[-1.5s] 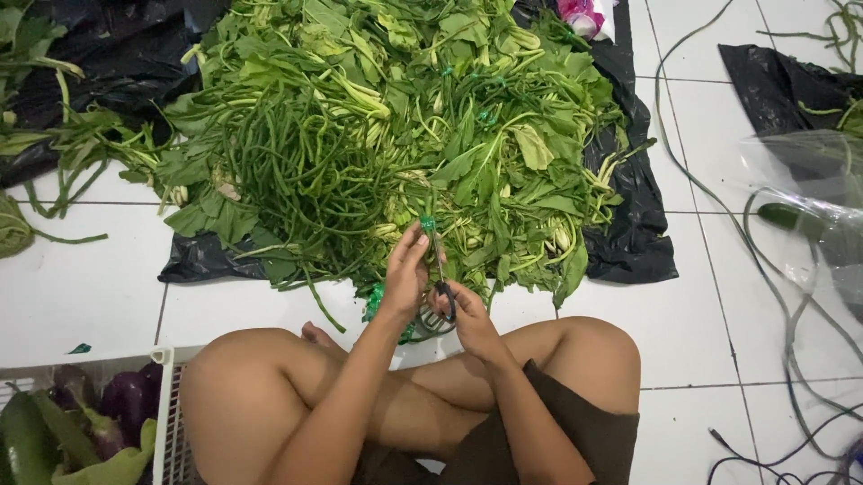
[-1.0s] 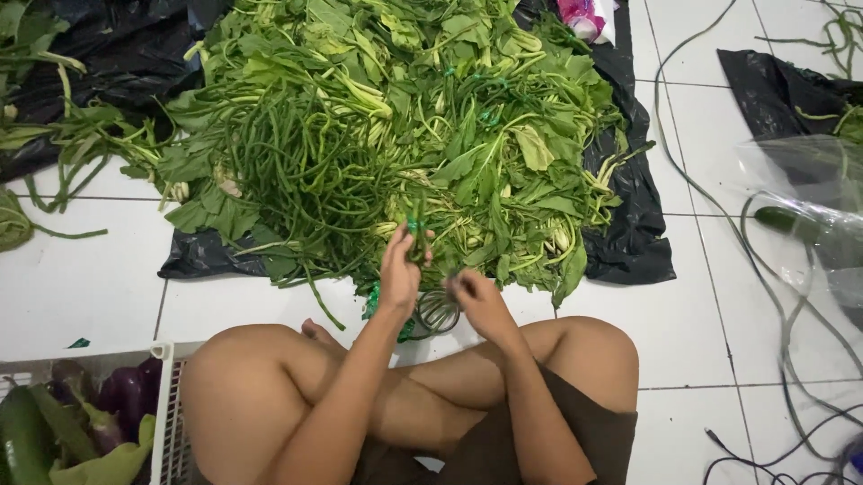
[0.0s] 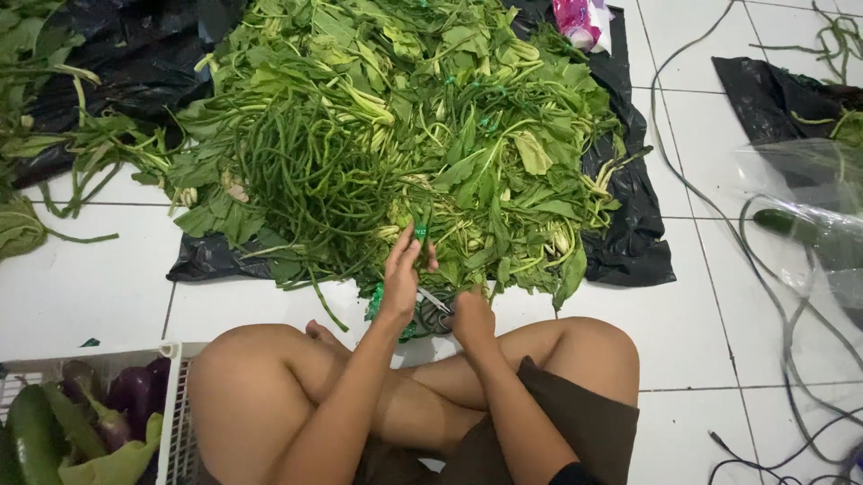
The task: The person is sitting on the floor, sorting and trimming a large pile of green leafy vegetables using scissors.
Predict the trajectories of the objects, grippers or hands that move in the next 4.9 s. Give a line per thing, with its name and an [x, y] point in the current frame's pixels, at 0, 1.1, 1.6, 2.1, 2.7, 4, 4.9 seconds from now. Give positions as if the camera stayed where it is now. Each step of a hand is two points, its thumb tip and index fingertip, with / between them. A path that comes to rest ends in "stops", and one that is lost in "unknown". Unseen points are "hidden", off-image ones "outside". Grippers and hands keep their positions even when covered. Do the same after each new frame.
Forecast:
small bundle of long beans: [422, 238] [451, 254] [444, 258] [367, 231] [365, 229] [258, 96] hidden
green tape band: [421, 230] [451, 247] [462, 251] [420, 262] [396, 288] hidden hidden
left hand: [415, 243]/[415, 222] [446, 258]/[443, 237] [431, 255]/[444, 239] [355, 229]/[363, 235] [354, 227]/[360, 230] [266, 109]/[235, 80] [354, 145]/[338, 116]
right hand: [447, 324]/[462, 314] [458, 255]/[460, 249] [470, 253]/[466, 255] [433, 268]/[433, 266] [388, 310]/[395, 308] [385, 316]/[381, 305] [392, 311]/[392, 298]

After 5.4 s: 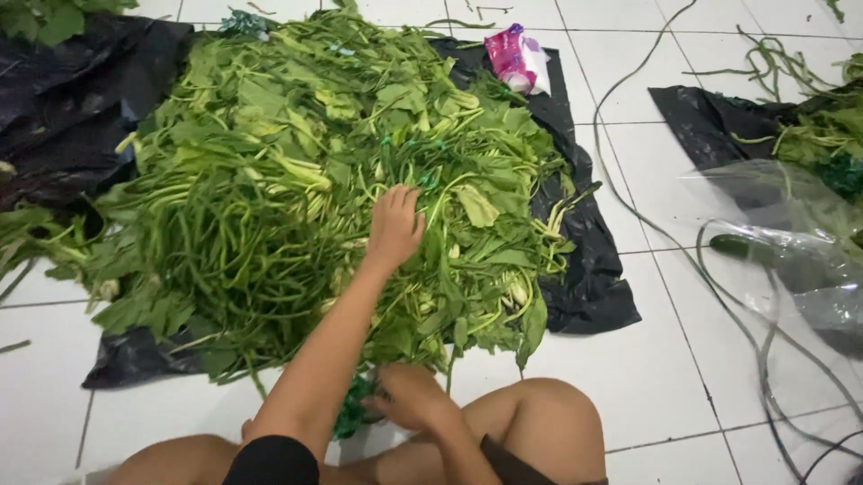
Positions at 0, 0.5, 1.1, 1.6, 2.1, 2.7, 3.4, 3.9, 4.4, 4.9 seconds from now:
black-handled scissors: hidden hidden hidden [395, 372] [388, 379] [411, 366] [386, 358] [379, 358] stops
thin bundle of long beans: [427, 183] [424, 181] [417, 228] [338, 283] [319, 283] [324, 281] [362, 292] [362, 290] [361, 290] [368, 296]
green tape band: [427, 181] [425, 179] [417, 223] [335, 273] [316, 274] [319, 272] [360, 285] [360, 284] [359, 284] [367, 290]
left hand: [419, 214]/[414, 191] [418, 203]/[423, 196] [409, 235]/[413, 220] [333, 285]/[349, 266] [316, 283]/[331, 266] [320, 285]/[319, 282] [361, 296]/[361, 291] [360, 293]/[359, 289] [359, 295]/[356, 295] [369, 303]/[371, 303]
right hand: [371, 404]/[386, 389] [370, 403]/[373, 388] [382, 391]/[400, 389] [405, 381]/[418, 355] [411, 380]/[416, 386] [422, 386]/[434, 378] [392, 367]/[385, 380] [387, 367]/[385, 390] [389, 362]/[387, 386] [380, 363]/[381, 382]

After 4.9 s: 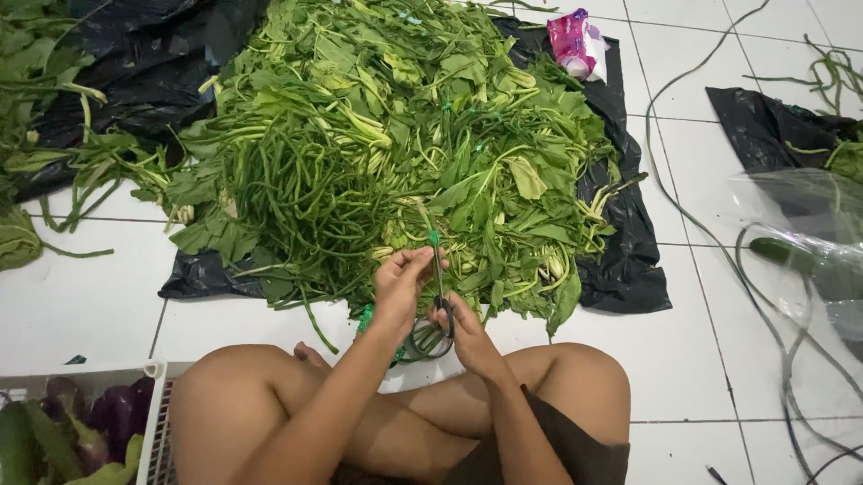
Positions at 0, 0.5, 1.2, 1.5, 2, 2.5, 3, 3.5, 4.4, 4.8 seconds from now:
black-handled scissors: [441, 296] [439, 296] [446, 301] [478, 293] [431, 336] [441, 350] stops
thin bundle of long beans: [433, 244] [432, 246] [439, 252] [410, 241] [415, 239] [437, 257] [458, 275] [453, 279] [380, 234] [382, 237]
green tape band: [433, 237] [432, 240] [442, 246] [412, 233] [415, 228] [440, 248] [461, 267] [472, 271] [403, 313] [399, 311]
left hand: [430, 253]/[430, 253] [431, 252]/[428, 256] [437, 252]/[436, 253] [405, 243]/[404, 248] [407, 241]/[405, 246] [433, 257]/[430, 258] [455, 278]/[453, 276] [447, 273]/[450, 274] [372, 229]/[373, 230] [377, 229]/[378, 229]
right hand: [437, 305]/[436, 324] [433, 305]/[439, 321] [439, 310]/[446, 323] [464, 298]/[467, 302] [444, 349]/[452, 350] [444, 300]/[447, 295] [459, 274]/[465, 271] [476, 270]/[476, 275] [403, 319]/[402, 313] [400, 316]/[402, 310]

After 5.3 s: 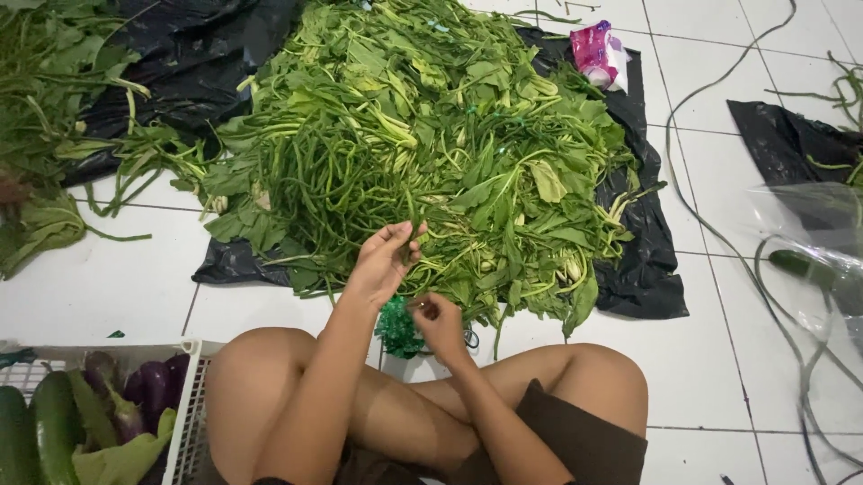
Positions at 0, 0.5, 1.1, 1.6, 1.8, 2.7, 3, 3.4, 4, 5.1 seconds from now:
thin bundle of long beans: [411, 234] [413, 236] [414, 229] [414, 229] [413, 228] [413, 227] [411, 225] [380, 211] hidden hidden
green tape band: [417, 304] [411, 307] [403, 313] [404, 315] [407, 314] [397, 323] hidden hidden hidden hidden
left hand: [407, 227]/[407, 227] [408, 227]/[407, 230] [409, 227]/[407, 230] [408, 228]/[407, 230] [408, 228]/[407, 231] [408, 226]/[405, 229] [405, 228]/[406, 226] [379, 213]/[378, 208] [316, 185]/[313, 174] [469, 159]/[464, 139]
right hand: [413, 313]/[411, 307] [411, 314]/[410, 309] [406, 318]/[405, 310] [406, 319]/[413, 314] [411, 316]/[414, 311] [395, 340]/[395, 336] [390, 358]/[383, 328] [394, 351]/[391, 327] [396, 348]/[393, 330] [458, 339]/[469, 340]

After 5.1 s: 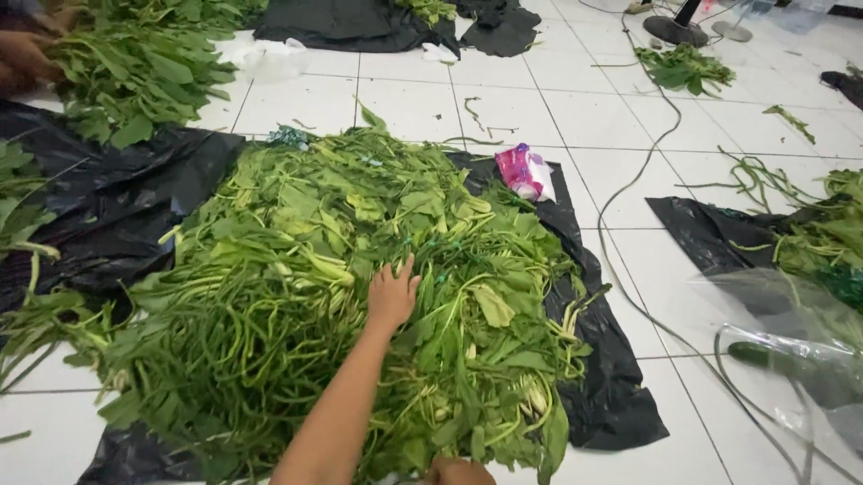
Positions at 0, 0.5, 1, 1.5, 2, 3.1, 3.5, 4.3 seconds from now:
black-handled scissors: hidden hidden hidden outside outside outside [419, 473] outside
bundle of long green beans: [407, 252] [411, 253] [414, 253] [360, 284] [380, 361] [356, 393] [378, 392] [391, 398]
green tape band: [407, 241] [411, 241] [414, 243] [359, 273] [378, 351] [352, 376] [373, 377] [387, 382]
left hand: [416, 278]/[409, 257] [419, 270]/[417, 264] [418, 263]/[420, 257] [372, 307]/[340, 280] [368, 388]/[368, 348] [348, 392]/[367, 372] [369, 396]/[379, 376] [377, 401]/[387, 377]

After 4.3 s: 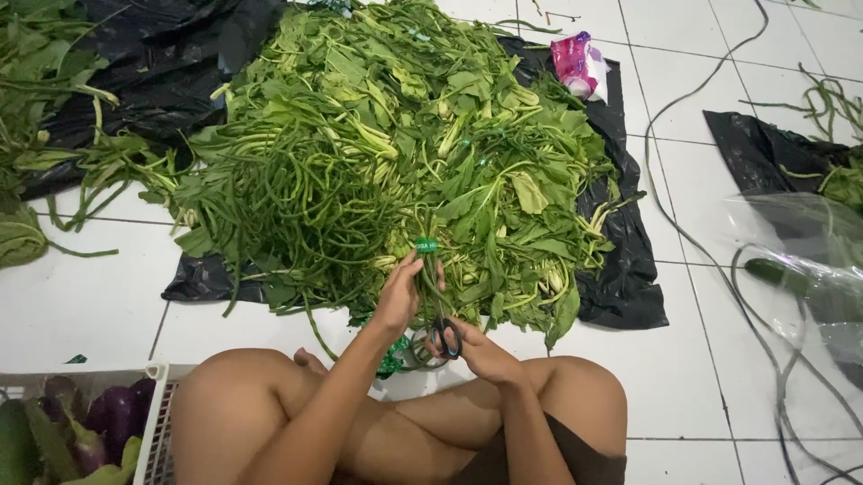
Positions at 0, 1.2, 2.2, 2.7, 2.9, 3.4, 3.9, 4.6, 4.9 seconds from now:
black-handled scissors: [442, 318] [443, 314] [448, 305] [445, 345] [440, 340] stops
bundle of long green beans: [427, 261] [433, 264] [439, 266] [413, 256] [415, 256] [454, 272] [462, 274] [378, 245] [369, 242]
green tape band: [426, 247] [430, 249] [438, 255] [410, 242] [412, 244] [452, 263] [470, 276] [412, 302] [389, 318]
left hand: [417, 260]/[424, 246] [426, 264]/[421, 251] [436, 265]/[425, 252] [406, 254]/[405, 238] [408, 254]/[407, 242] [458, 270]/[446, 239] [459, 272]/[452, 242] [367, 233]/[373, 219] [356, 227]/[363, 212]
right hand: [444, 323]/[439, 348] [434, 322]/[432, 338] [442, 314]/[435, 310] [460, 355]/[462, 358] [454, 345]/[455, 348] [474, 276]/[472, 265] [475, 274]/[470, 276] [425, 304]/[425, 302] [390, 328]/[389, 328]

